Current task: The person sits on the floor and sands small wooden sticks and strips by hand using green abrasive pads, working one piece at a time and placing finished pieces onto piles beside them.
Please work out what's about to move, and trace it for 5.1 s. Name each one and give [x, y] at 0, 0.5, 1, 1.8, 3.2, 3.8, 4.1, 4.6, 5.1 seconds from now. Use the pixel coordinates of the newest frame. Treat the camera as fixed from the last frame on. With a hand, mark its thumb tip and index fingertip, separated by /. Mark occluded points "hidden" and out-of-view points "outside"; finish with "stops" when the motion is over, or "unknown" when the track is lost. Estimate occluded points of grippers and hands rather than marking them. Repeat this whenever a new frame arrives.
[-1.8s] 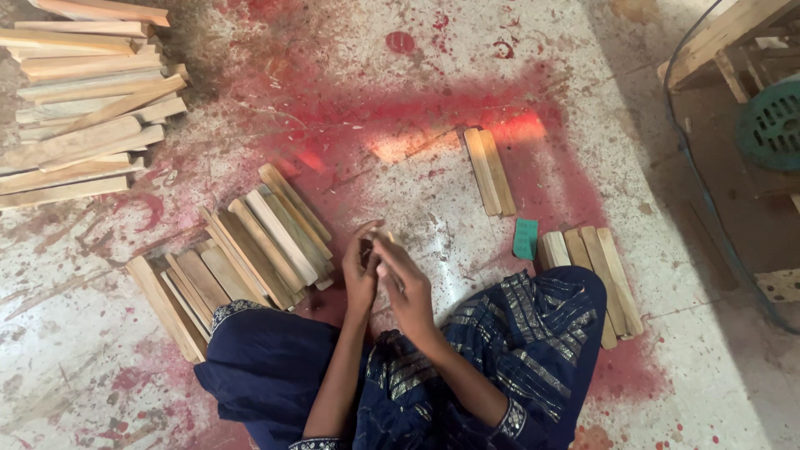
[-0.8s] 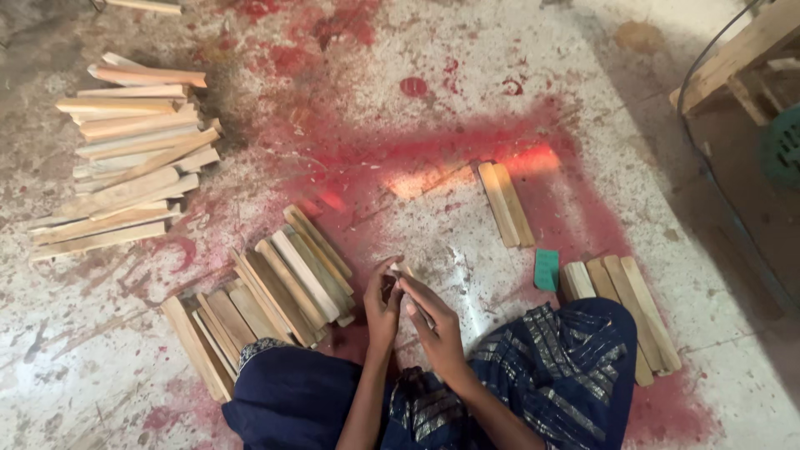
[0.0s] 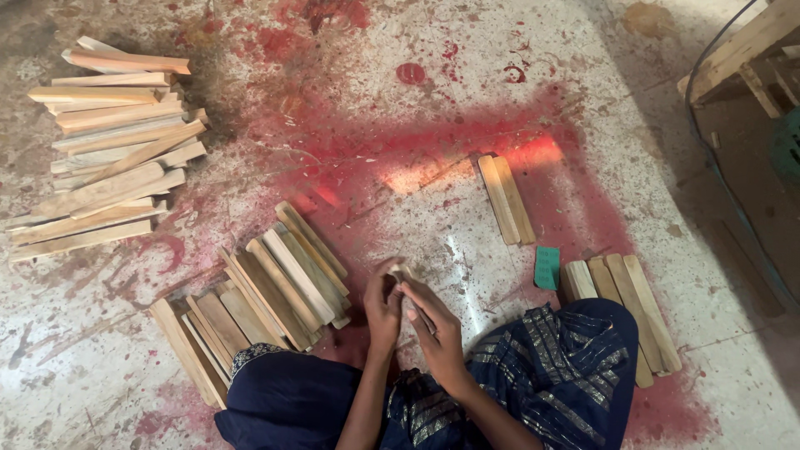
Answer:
sandpaper piece, brown with green back: [420, 310] [418, 306] [421, 309] [418, 308] [413, 311] [421, 305] [417, 305] [476, 230] [401, 298]
right hand: [407, 312]/[404, 285] [409, 305]/[407, 278] [408, 305]/[406, 277] [405, 305]/[401, 278] [400, 308]/[396, 281] [407, 302]/[404, 277] [404, 302]/[400, 275] [482, 238]/[478, 218] [390, 298]/[387, 271]

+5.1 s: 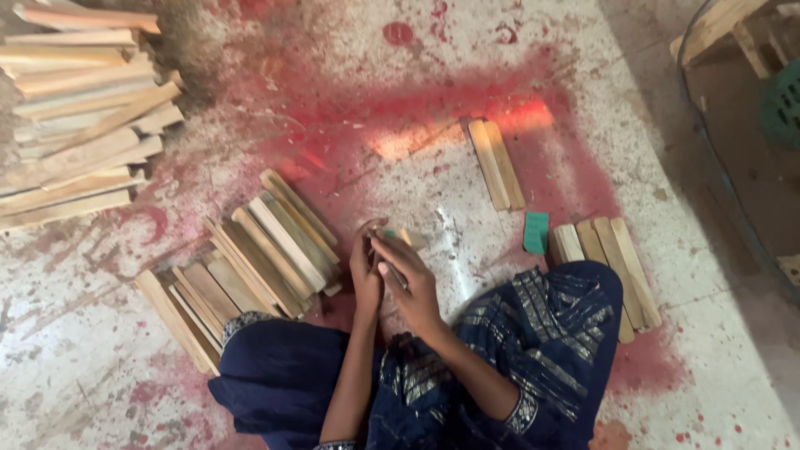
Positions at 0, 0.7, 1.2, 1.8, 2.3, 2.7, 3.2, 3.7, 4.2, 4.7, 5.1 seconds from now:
pale wooden stick: [392, 236] [392, 235] [386, 234] [379, 229] [375, 236] [375, 242] [380, 244] [378, 242] [367, 243] [369, 244] [374, 245]
sandpaper piece, brown with green back: [391, 262] [404, 264] [407, 268] [398, 256] [398, 249] [388, 243] [402, 243] [403, 246] [388, 248] [396, 239] [402, 238]
left hand: [381, 243]/[380, 222] [387, 246]/[380, 223] [388, 243]/[381, 220] [384, 237]/[375, 215] [372, 241]/[367, 218] [371, 248]/[372, 227] [367, 250]/[368, 231] [366, 246]/[363, 229] [363, 244]/[355, 233] [360, 246]/[349, 240] [366, 248]/[355, 247]
right hand: [380, 263]/[376, 236] [391, 266]/[386, 240] [395, 264]/[390, 241] [393, 250]/[386, 227] [393, 251]/[389, 234] [394, 262]/[388, 241] [398, 248]/[393, 230] [398, 248]/[391, 231] [391, 244]/[381, 234] [393, 238]/[385, 222] [396, 242]/[390, 221]

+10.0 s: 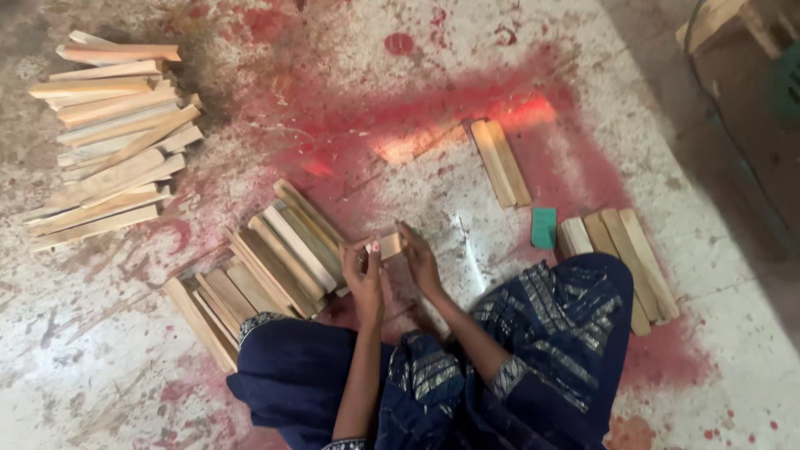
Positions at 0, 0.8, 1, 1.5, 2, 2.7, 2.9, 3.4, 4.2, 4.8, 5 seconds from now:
sandpaper piece, brown with green back: [405, 239] [403, 237] [397, 240] [387, 243] [388, 243] [394, 238] [393, 243] [396, 238] [385, 248] [389, 256] [405, 247]
left hand: [375, 247]/[375, 245] [371, 247]/[372, 243] [374, 245]/[374, 242] [372, 245]/[367, 240] [376, 246]/[369, 245] [384, 249]/[375, 247] [387, 249]/[379, 245] [394, 250]/[381, 238] [369, 244]/[362, 243] stops
right hand: [404, 242]/[399, 220] [400, 235]/[396, 215] [393, 246]/[388, 225] [387, 258]/[379, 236] [389, 259]/[382, 237] [395, 244]/[387, 219] [395, 252]/[388, 226] [397, 246]/[391, 225] [390, 252]/[382, 231] [388, 259]/[378, 239] [397, 252]/[392, 231]

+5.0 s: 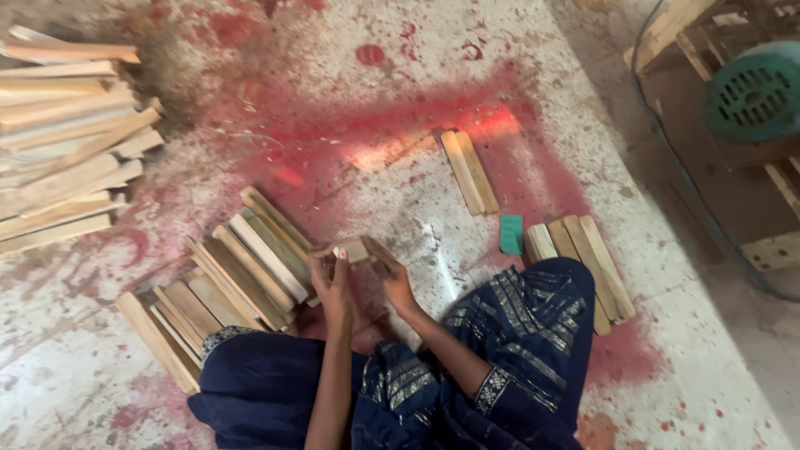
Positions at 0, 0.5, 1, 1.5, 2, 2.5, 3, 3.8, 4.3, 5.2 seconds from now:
pale wooden stick: [352, 251] [343, 253] [340, 256] [341, 257] [348, 252] [354, 249] [345, 238] [326, 252] [324, 250] [314, 260]
sandpaper piece, brown with green back: [376, 255] [361, 264] [358, 263] [367, 258] [373, 254] [378, 255] [376, 267] [379, 261] [392, 248] [386, 269]
left hand: [341, 255]/[334, 253] [342, 256]/[334, 253] [338, 257]/[329, 254] [332, 259]/[320, 257] [339, 258]/[328, 252] [345, 250]/[337, 236] [373, 247]/[358, 233] [357, 248]/[349, 239] [349, 245]/[346, 233] [348, 244]/[340, 243]
right hand: [369, 260]/[363, 240] [358, 272]/[351, 252] [359, 272]/[351, 247] [393, 263]/[361, 235] [368, 252]/[364, 234] [373, 261]/[372, 234] [369, 266]/[370, 248] [381, 269]/[368, 241] [395, 240]/[398, 222] [385, 258]/[386, 246]

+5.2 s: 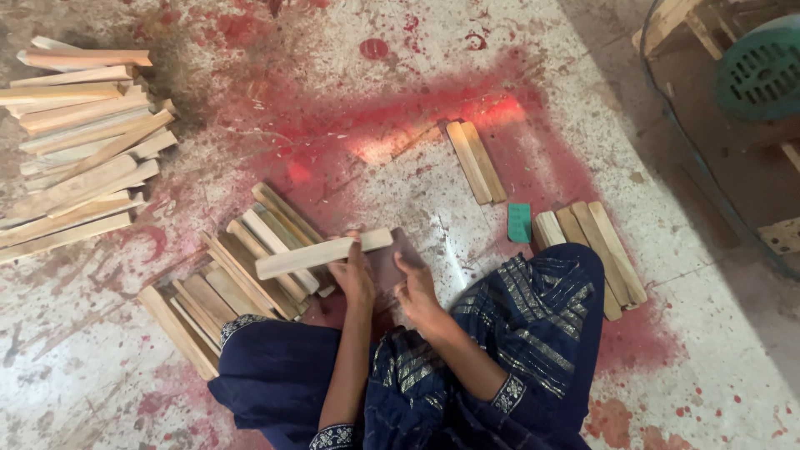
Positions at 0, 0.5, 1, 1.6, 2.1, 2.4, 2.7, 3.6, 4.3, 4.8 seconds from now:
pale wooden stick: [325, 252] [331, 253] [334, 247] [343, 244] [343, 244] [343, 241] [344, 229] [319, 230] [338, 200] [325, 209]
sandpaper piece, brown with green back: [396, 260] [402, 251] [400, 254] [403, 253] [406, 254] [405, 254] [404, 254] [390, 262] [406, 261] [380, 272]
left hand: [358, 236]/[350, 236] [390, 241]/[375, 232] [388, 241]/[378, 231] [394, 241]/[381, 232] [395, 242]/[390, 235] [395, 242]/[383, 235] [394, 242]/[378, 233] [378, 243]/[360, 229] [368, 235]/[357, 223] [357, 238]/[348, 214]
right hand: [395, 249]/[395, 238] [399, 251]/[399, 231] [404, 251]/[398, 232] [405, 250]/[397, 233] [409, 248]/[399, 235] [404, 251]/[397, 236] [402, 251]/[396, 238] [395, 275]/[385, 255] [402, 268]/[404, 244] [383, 279]/[374, 249]

